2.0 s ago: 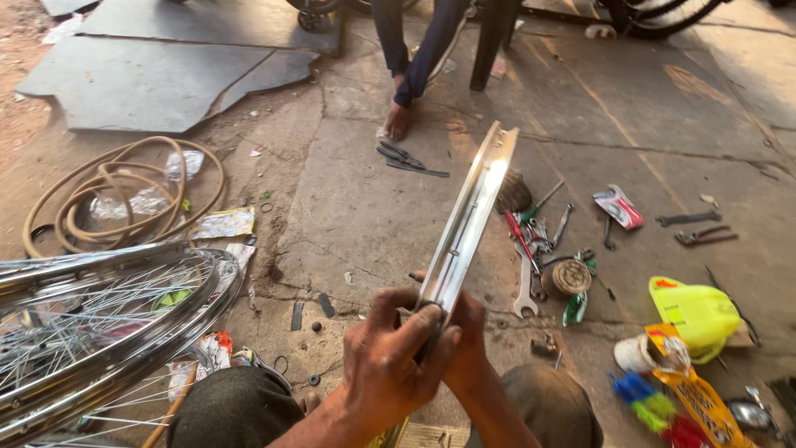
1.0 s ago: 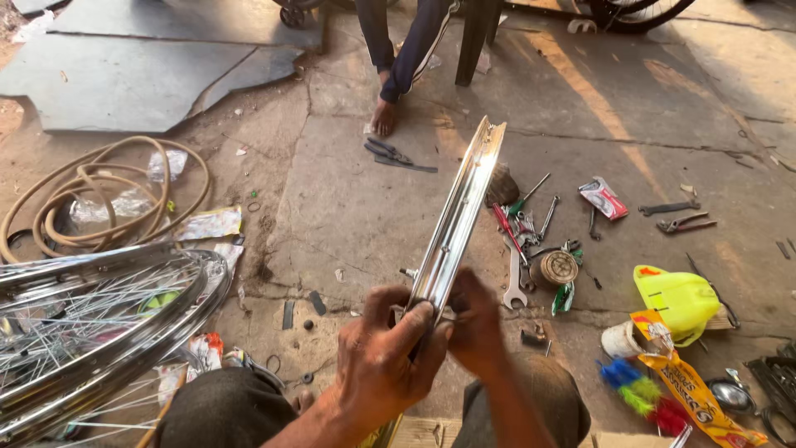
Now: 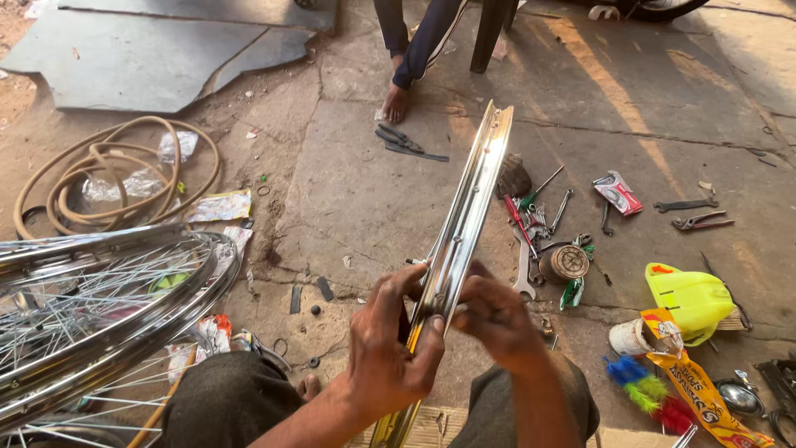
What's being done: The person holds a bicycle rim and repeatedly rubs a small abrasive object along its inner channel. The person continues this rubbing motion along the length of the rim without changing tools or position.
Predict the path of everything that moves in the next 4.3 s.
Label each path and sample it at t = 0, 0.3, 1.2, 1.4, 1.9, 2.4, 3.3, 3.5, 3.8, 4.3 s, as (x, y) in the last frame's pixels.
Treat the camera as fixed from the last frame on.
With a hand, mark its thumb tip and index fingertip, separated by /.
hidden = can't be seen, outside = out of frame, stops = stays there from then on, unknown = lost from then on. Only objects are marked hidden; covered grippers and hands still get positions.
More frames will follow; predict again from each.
left hand: (430, 315)/(419, 266) (428, 314)/(434, 263) (437, 295)/(439, 262) (429, 292)/(435, 263) (469, 346)/(450, 269) (454, 334)/(446, 259) (470, 343)/(447, 254) (462, 334)/(445, 252) (459, 335)/(448, 256) (463, 341)/(443, 259)
right hand: (455, 322)/(447, 308) (458, 312)/(443, 279) (430, 283)/(439, 278) (419, 318)/(427, 302) (443, 308)/(450, 282) (463, 310)/(441, 283) (432, 310)/(445, 267) (422, 300)/(441, 291) (441, 322)/(429, 298) (429, 299)/(446, 285)

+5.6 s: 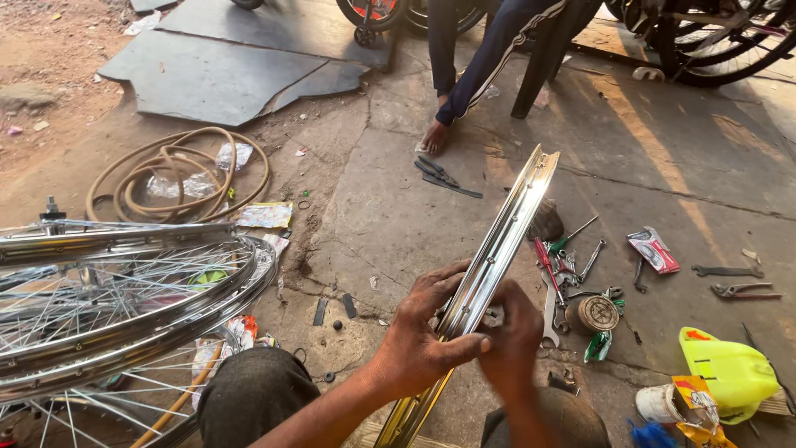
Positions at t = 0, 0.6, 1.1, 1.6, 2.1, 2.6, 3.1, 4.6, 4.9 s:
left hand: (482, 344)/(477, 277) (465, 308)/(475, 277) (466, 311)/(474, 278) (466, 315)/(475, 281) (463, 327)/(476, 286) (462, 345)/(462, 282) (450, 333)/(445, 267) (462, 318)/(451, 291) (463, 311)/(452, 288)
right hand: (461, 306)/(476, 296) (485, 333)/(473, 309) (471, 340)/(465, 302) (463, 313)/(469, 296) (473, 297)/(476, 280) (458, 302)/(459, 291) (465, 300)/(469, 290) (433, 309)/(434, 285) (442, 313)/(434, 286)

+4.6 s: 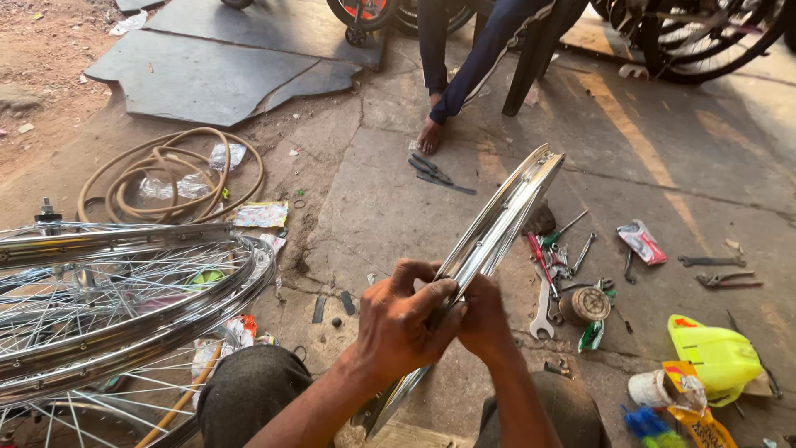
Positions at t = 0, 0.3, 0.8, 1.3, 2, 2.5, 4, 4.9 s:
left hand: (459, 309)/(448, 282) (460, 302)/(449, 280) (462, 303)/(447, 283) (471, 311)/(457, 290) (474, 310)/(463, 290) (463, 309)/(452, 289) stops
right hand: (430, 302)/(430, 279) (439, 305)/(430, 279) (428, 290)/(423, 283) (444, 290)/(456, 277) (461, 281)/(458, 269) (448, 317)/(455, 310) (451, 313)/(458, 282) (436, 297)/(440, 282)

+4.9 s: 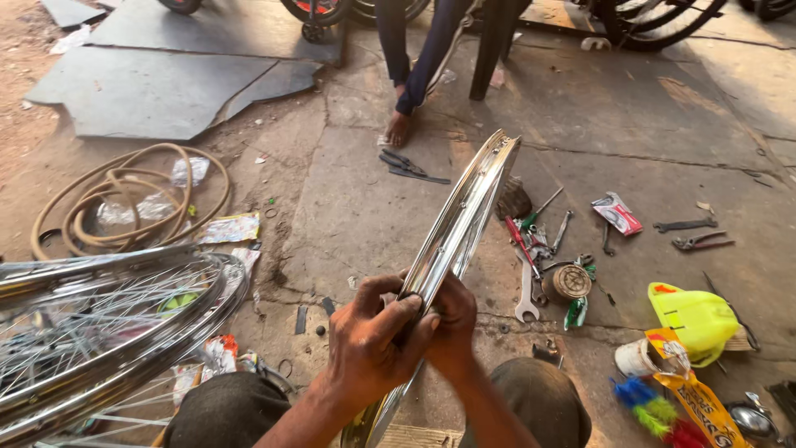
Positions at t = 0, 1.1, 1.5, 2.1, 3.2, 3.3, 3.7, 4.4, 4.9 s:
left hand: (432, 318)/(415, 296) (434, 323)/(421, 302) (449, 336)/(413, 264) (450, 329)/(391, 254) (422, 304)/(428, 272) (419, 303)/(427, 275) (410, 292)/(412, 264) stops
right hand: (407, 305)/(410, 289) (429, 303)/(434, 291) (438, 316)/(433, 301) (399, 317)/(401, 276) (435, 309)/(434, 289) (434, 310)/(432, 292) (425, 295)/(417, 283) (420, 304)/(420, 281) (424, 306)/(423, 289)

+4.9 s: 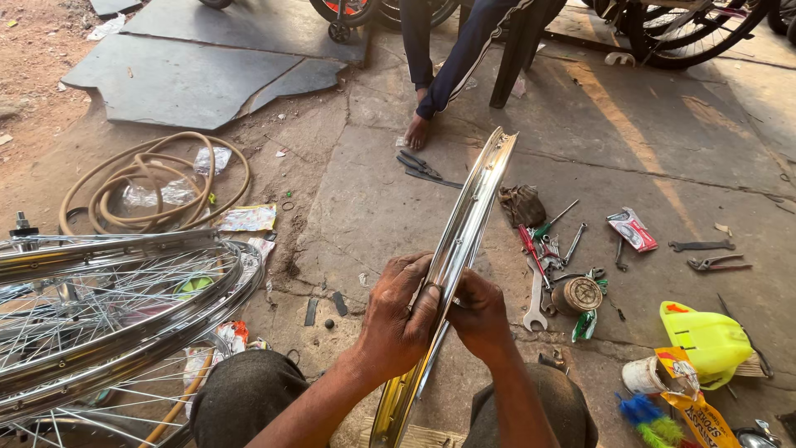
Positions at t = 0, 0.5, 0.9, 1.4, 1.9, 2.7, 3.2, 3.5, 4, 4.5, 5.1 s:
left hand: (431, 288)/(438, 255) (438, 283)/(443, 259) (439, 287)/(444, 261) (433, 285)/(442, 262) (456, 322)/(433, 264) (470, 325)/(438, 256) (471, 325)/(444, 257) (478, 329)/(436, 254) (477, 327)/(450, 261) (469, 324)/(443, 260) (467, 319)/(443, 259)
right hand: (439, 301)/(439, 284) (433, 292)/(444, 276) (436, 294)/(437, 281) (438, 300)/(441, 281) (437, 302)/(440, 278) (463, 294)/(456, 285) (460, 306)/(450, 266) (435, 297)/(453, 281) (464, 302)/(454, 277) (440, 288)/(448, 286) (437, 296)/(450, 285)

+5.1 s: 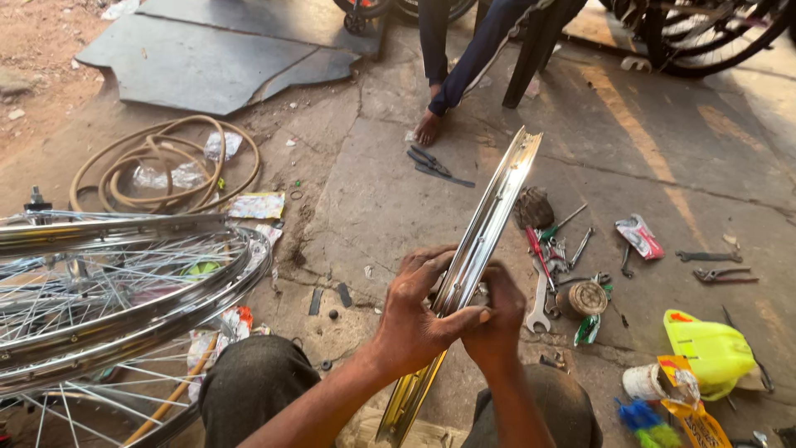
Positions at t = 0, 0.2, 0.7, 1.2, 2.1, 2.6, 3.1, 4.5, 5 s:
chrome bicycle wheel rim: (460, 281) (463, 280) (459, 284) (460, 285) (461, 285) (457, 284) (461, 279) (470, 276) (466, 259)
left hand: (483, 312)/(461, 251) (483, 315)/(464, 253) (481, 315)/(461, 251) (484, 317)/(465, 256) (456, 281)/(466, 262) (451, 295)/(455, 275) (454, 291)/(462, 283) (480, 325)/(458, 252) (471, 316)/(456, 277)
right hand: (452, 289)/(464, 278) (456, 280)/(466, 278) (457, 302)/(462, 262) (465, 301)/(460, 276) (485, 286)/(485, 280) (511, 292)/(517, 288) (494, 293)/(499, 286) (485, 290)/(479, 284) (471, 295)/(457, 287)

